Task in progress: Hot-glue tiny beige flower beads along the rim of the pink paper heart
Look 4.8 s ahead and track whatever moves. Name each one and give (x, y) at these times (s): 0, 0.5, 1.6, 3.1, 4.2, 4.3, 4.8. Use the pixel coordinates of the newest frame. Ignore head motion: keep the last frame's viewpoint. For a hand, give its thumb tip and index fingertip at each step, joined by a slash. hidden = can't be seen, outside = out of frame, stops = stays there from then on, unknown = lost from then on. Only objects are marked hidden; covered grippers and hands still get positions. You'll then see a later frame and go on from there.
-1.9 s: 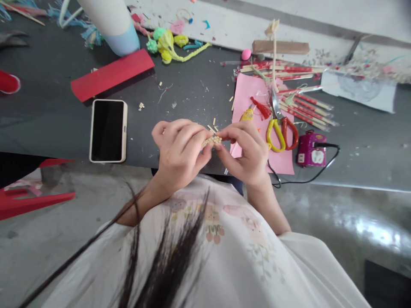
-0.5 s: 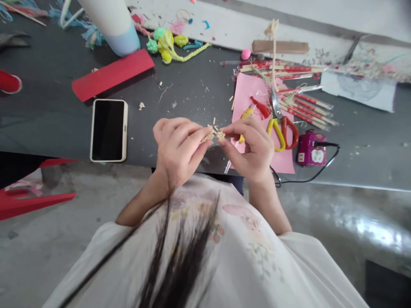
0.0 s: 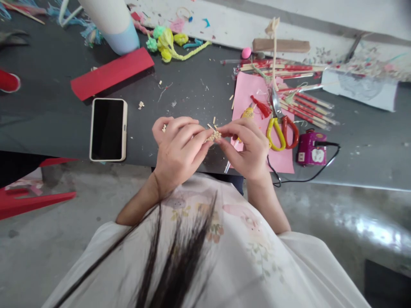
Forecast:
single beige flower bead: (218, 135) (213, 139) (207, 145) (217, 146) (200, 150) stops
glued strip of beige flower beads: (211, 137) (208, 141) (181, 140) (202, 141) (190, 140) stops
left hand: (208, 141)/(212, 134) (205, 144)/(209, 139) (185, 143)/(186, 141) (205, 145)/(201, 135) (189, 152)/(193, 144) stops
right hand: (219, 139)/(215, 133) (214, 141)/(212, 138) (207, 148)/(202, 143) (217, 151)/(216, 146) (201, 154)/(197, 150) stops

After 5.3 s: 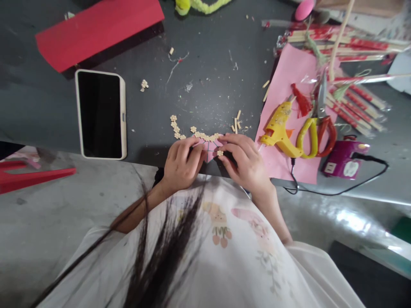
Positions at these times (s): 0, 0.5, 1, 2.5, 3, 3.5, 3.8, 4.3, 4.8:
single beige flower bead: (220, 153) (219, 153) (219, 153) (225, 156) (228, 145) (222, 136) stops
left hand: (203, 154)/(205, 146) (203, 154)/(206, 148) (203, 155)/(209, 145) (212, 166)/(215, 158) (212, 166)/(216, 153) (215, 169)/(219, 150) (215, 165)/(219, 149) stops
right hand: (222, 158)/(217, 152) (220, 159)/(217, 152) (221, 158)/(217, 151) (227, 160)/(223, 154) (233, 148)/(225, 143) (229, 137)/(221, 138) stops

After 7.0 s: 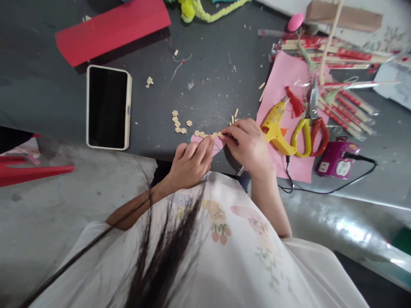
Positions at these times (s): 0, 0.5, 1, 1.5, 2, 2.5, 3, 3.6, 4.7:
left hand: (210, 159)/(219, 142) (210, 159)/(218, 142) (210, 159)/(218, 142) (209, 159)/(219, 142) (209, 158)/(217, 142) (213, 155)/(216, 138) (215, 153)/(216, 137) (215, 153)/(216, 137) (210, 161)/(218, 152)

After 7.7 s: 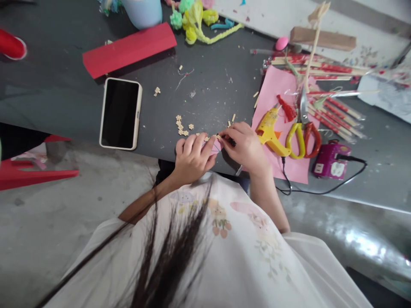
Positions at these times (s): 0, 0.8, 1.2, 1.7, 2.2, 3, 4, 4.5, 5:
yellow hot glue gun: (269, 131) (269, 131) (269, 131) (268, 130) (303, 144) (251, 149) (251, 141) stops
single beige flower bead: (218, 136) (217, 127) stops
right hand: (222, 137)/(218, 138) (219, 128)/(218, 129) (267, 135)/(269, 126) (264, 143)/(269, 134) (287, 159)/(283, 147) (247, 157)/(242, 167) (251, 151)/(243, 159) (249, 150)/(244, 160) (249, 150)/(245, 162)

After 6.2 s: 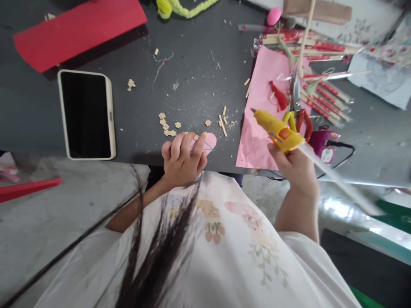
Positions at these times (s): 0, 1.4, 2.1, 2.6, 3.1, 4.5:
yellow hot glue gun: (279, 132) (263, 118) stops
single beige flower bead: (207, 122) (211, 127) (210, 133) stops
right hand: (266, 144)/(267, 139) (215, 126)/(212, 127) (213, 131)/(213, 138) (213, 131)/(211, 135) (211, 132)/(209, 135) (211, 134)/(209, 134)

